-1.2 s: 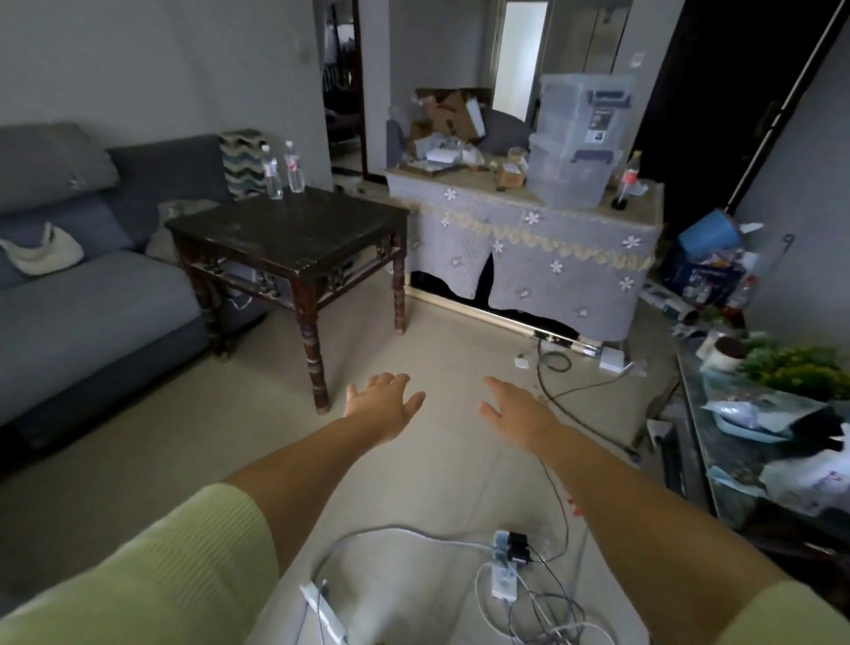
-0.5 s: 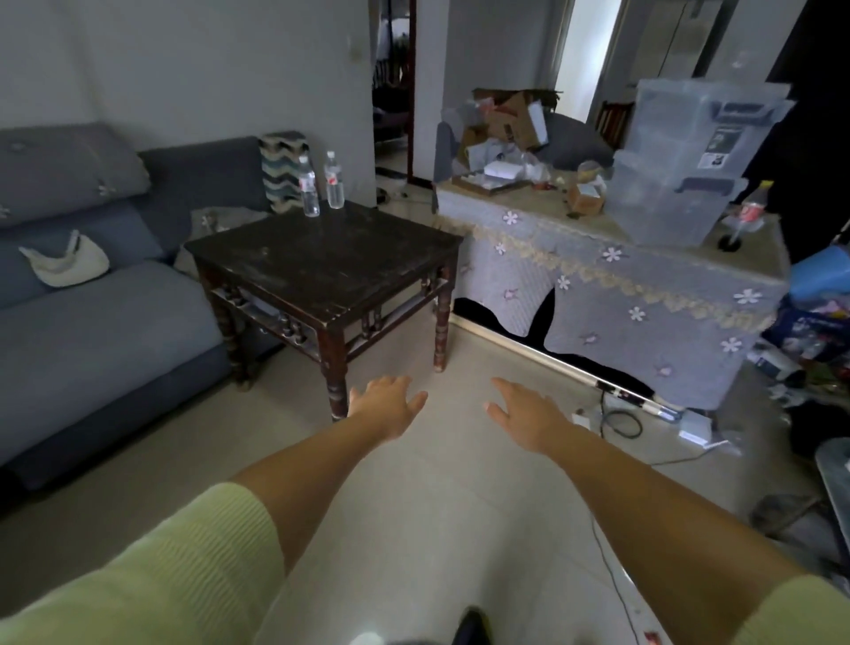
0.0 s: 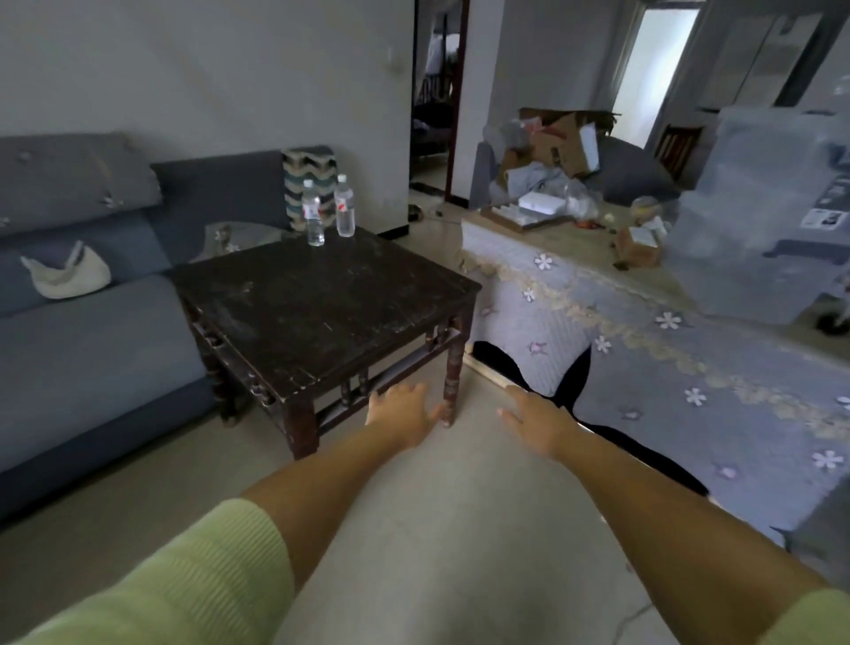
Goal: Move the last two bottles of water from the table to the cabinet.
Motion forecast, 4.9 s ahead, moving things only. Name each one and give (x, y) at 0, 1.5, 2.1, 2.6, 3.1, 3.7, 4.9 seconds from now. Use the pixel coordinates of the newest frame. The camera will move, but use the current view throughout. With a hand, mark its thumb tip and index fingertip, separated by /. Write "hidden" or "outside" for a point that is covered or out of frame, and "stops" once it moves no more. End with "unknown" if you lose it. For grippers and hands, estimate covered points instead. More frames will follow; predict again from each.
clear water bottle with red label: (313, 215) (313, 215) (313, 215) (310, 216) (324, 220) (376, 246) (490, 276)
clear water bottle with red label: (344, 207) (344, 207) (344, 207) (341, 206) (350, 211) (404, 232) (544, 297)
left hand: (444, 401)/(425, 387) (400, 236)/(388, 237) (346, 227)/(327, 227) (324, 219)/(299, 217) (336, 224)/(319, 223) (385, 248)/(371, 247) (499, 279)/(489, 276)
right hand: (498, 407)/(507, 387) (426, 237)/(425, 234) (370, 221)/(371, 214) (334, 213)/(342, 203) (344, 217)/(348, 209) (397, 239)/(401, 229) (532, 291)/(549, 296)

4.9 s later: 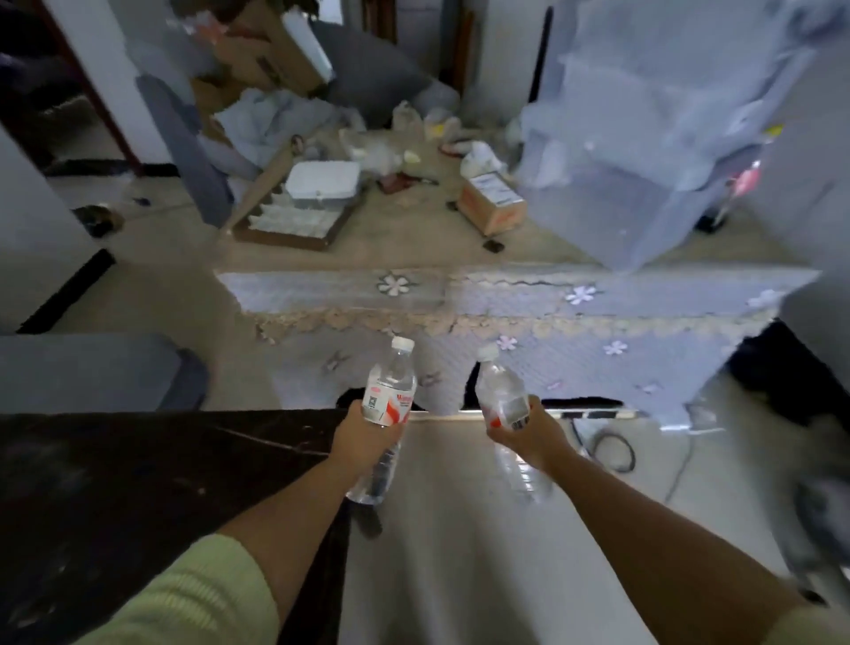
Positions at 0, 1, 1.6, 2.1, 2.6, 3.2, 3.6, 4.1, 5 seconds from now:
clear water bottle with red label: (384, 419) outside outside hidden hidden hidden hidden hidden hidden
clear water bottle with red label: (511, 423) outside hidden hidden hidden hidden hidden hidden hidden
left hand: (406, 421)/(377, 409) outside outside unknown
right hand: (483, 423)/(509, 409) outside unknown

